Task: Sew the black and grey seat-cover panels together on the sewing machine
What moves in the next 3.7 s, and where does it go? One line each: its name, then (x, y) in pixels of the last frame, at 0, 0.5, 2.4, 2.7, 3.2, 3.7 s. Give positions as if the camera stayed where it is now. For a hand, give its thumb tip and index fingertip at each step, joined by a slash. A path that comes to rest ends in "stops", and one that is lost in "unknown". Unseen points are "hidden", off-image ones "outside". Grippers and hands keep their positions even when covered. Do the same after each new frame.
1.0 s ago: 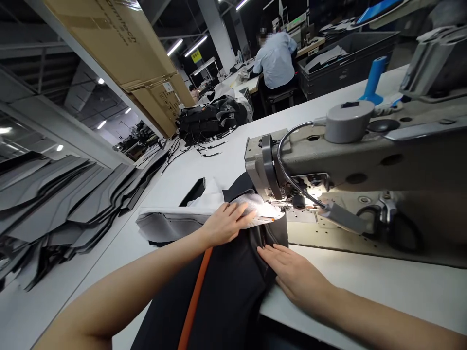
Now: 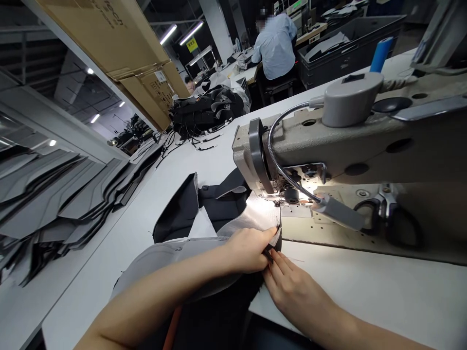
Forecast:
black and grey seat cover with orange stripe: (204, 258) (206, 249) (205, 252) (197, 251) (195, 259) (193, 258)
black-handled scissors: (387, 214) (387, 214) (387, 214) (378, 226) (364, 245) (352, 262)
left hand: (265, 256)/(277, 232) (270, 231)/(275, 211) (250, 208)/(250, 217) (275, 238)/(273, 217) (256, 220)/(259, 220) (251, 209)/(255, 213)
right hand: (275, 281)/(263, 262) (281, 257)/(269, 241) (273, 250)/(266, 233) unknown

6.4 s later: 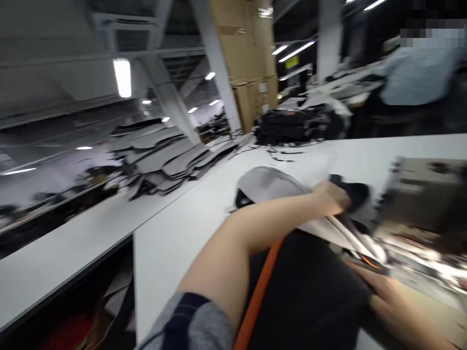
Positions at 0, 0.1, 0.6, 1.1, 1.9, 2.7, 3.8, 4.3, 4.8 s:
black and grey seat cover with orange stripe: (299, 258) (295, 261) (290, 254) (285, 260) (284, 254) (288, 254) (288, 262) (308, 277) (303, 274)
right hand: (354, 279)/(326, 258) (365, 298)/(330, 267) (347, 298)/(340, 272) (368, 307)/(352, 282) (367, 309)/(354, 280) (380, 296)/(360, 269) unknown

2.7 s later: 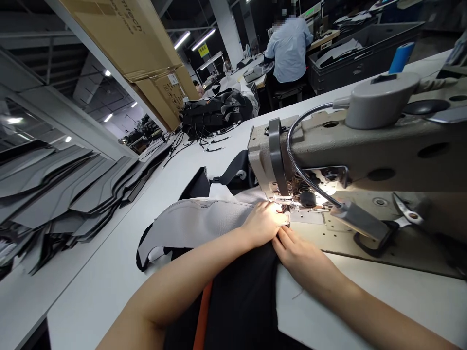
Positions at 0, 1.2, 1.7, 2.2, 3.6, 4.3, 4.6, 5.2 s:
black and grey seat cover with orange stripe: (219, 253) (213, 265) (232, 268) (230, 267) (242, 267) (240, 270) (248, 275) (250, 275)
left hand: (283, 222)/(282, 226) (273, 247)/(282, 240) (264, 233)/(284, 231) (262, 212)/(267, 216) (254, 221)/(262, 207) (254, 227)/(270, 219) (281, 250)/(287, 239) (281, 235)/(292, 221)

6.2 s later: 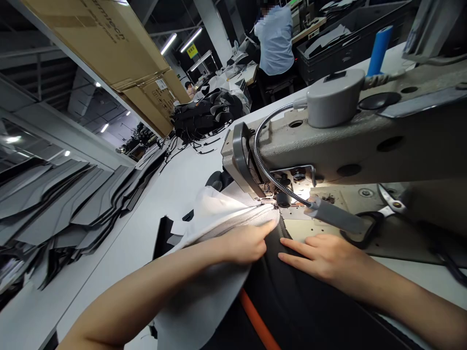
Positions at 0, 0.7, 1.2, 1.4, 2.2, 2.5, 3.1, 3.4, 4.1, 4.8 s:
black and grey seat cover with orange stripe: (241, 270) (237, 265) (243, 264) (240, 264) (225, 259) (227, 257) (233, 262) (232, 253) (225, 231) (222, 266)
left hand: (260, 240)/(275, 217) (261, 237)/(274, 212) (267, 229)/(276, 210) (268, 235)/(276, 211) (253, 236)/(272, 214) (256, 239)/(272, 215) (266, 237)/(275, 212) (263, 230)/(276, 209) (235, 256)/(253, 233) outside
right hand: (316, 255)/(282, 255) (310, 245)/(280, 240) (312, 239)/(280, 232) (319, 247)/(283, 245) (272, 281)/(254, 266) (280, 274)/(268, 264) (300, 265)/(273, 258) (284, 259)/(265, 244) (296, 272)/(274, 260) (243, 266)/(222, 258)

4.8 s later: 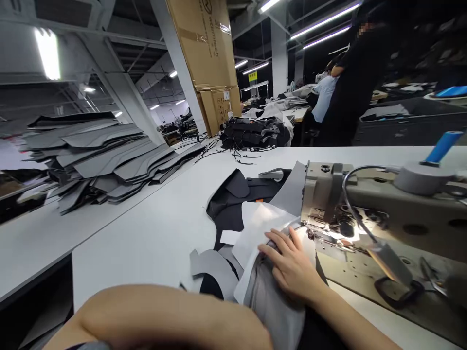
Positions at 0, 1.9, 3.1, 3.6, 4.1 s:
left hand: outside (292, 236)/(288, 243) (308, 253)/(311, 238) (294, 247)/(304, 246) (305, 259)/(308, 237)

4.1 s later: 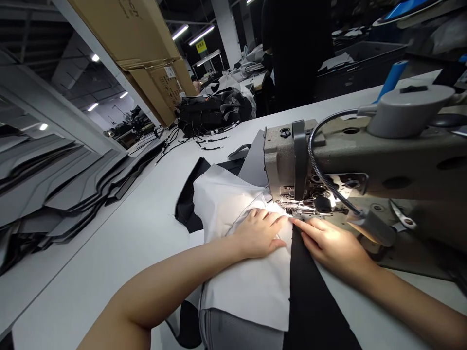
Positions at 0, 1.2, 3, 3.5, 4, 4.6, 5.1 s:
black and grey seat cover with orange stripe: (248, 261) (239, 266) hidden hidden (245, 271) (250, 244) (270, 240)
thin black plastic strip: hidden hidden hidden hidden hidden (319, 299) (294, 287)
left hand: (286, 244)/(286, 218) (268, 249)/(278, 224) unknown
right hand: (305, 231)/(292, 220) (289, 289)/(270, 278) unknown

